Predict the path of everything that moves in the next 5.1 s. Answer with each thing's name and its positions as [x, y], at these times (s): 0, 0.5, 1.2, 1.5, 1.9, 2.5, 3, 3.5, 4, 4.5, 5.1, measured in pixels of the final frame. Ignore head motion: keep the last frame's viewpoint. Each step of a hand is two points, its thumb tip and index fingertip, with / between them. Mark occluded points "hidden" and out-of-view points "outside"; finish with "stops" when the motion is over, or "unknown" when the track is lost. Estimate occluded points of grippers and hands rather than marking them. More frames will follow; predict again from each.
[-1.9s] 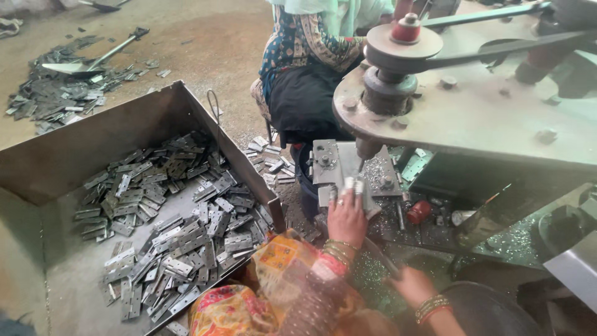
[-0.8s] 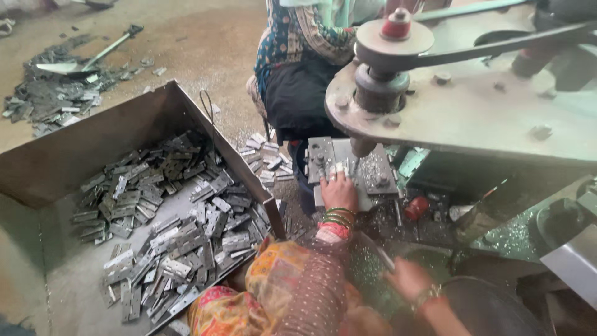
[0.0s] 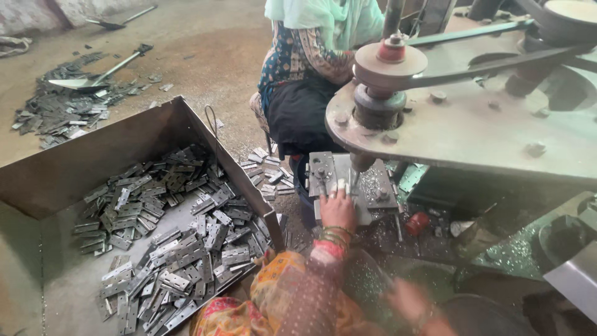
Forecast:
steel butt hinge: [349, 182] [348, 178] [352, 198] [362, 196] [357, 189] [355, 196] [354, 185] [349, 175] [350, 178] [351, 177] [344, 172]
left hand: [351, 198]/[347, 193] [353, 198]/[350, 193] [364, 210]/[357, 196] [366, 209]/[356, 195] [358, 208]/[355, 202] [362, 211]/[354, 206] [358, 199]/[353, 194] [353, 196]/[349, 189] [353, 197]/[350, 192] [355, 199]/[349, 192] [345, 195]/[346, 189]

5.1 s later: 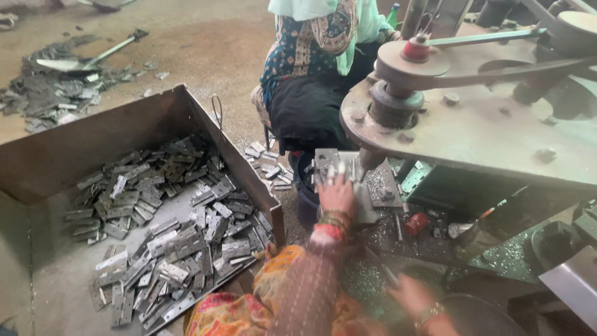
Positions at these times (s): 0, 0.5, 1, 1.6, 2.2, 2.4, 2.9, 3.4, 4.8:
steel butt hinge: hidden hidden [246, 236] [263, 224] [387, 203] [378, 191] [373, 186] [367, 174] [370, 187]
drill press metal lever handle: [390, 274] [405, 266] [417, 273] [417, 278] [414, 270] [407, 272] [400, 268] stops
left hand: [347, 195]/[348, 188] [284, 225]/[277, 213] [249, 241]/[252, 236] [260, 233]/[257, 225] [391, 218]/[378, 201] [384, 203]/[371, 190] [372, 205]/[368, 196] [369, 193]/[366, 188] [379, 198]/[378, 189]
right hand: [384, 293]/[397, 288] [399, 281]/[414, 283] [411, 289]/[421, 287] [409, 294]/[420, 292] [412, 288]/[424, 286] [406, 291]/[420, 290] [402, 289]/[411, 279] [403, 295]/[411, 289] [396, 286]/[406, 279]

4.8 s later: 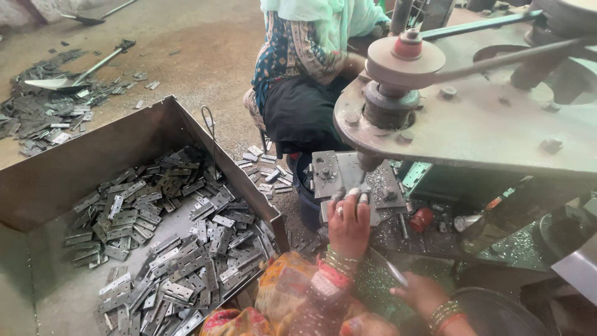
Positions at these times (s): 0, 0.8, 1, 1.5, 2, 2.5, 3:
steel butt hinge: [356, 196] [361, 195] [360, 191] [358, 182] [352, 174] hidden hidden
drill press metal lever handle: [396, 273] [394, 290] [396, 287] [394, 282] [393, 280] [403, 274] [404, 273]
left hand: [366, 206]/[364, 198] [366, 203]/[355, 189] [364, 205]/[359, 201] [364, 206]/[355, 199] [354, 194]/[352, 186] [278, 229]/[265, 219] [248, 258]/[248, 247]
right hand: [393, 290]/[402, 282] [392, 299]/[401, 292] [395, 298]/[403, 293] [394, 298]/[403, 298] [391, 295]/[405, 293] [398, 290]/[409, 286] [397, 290]/[410, 288]

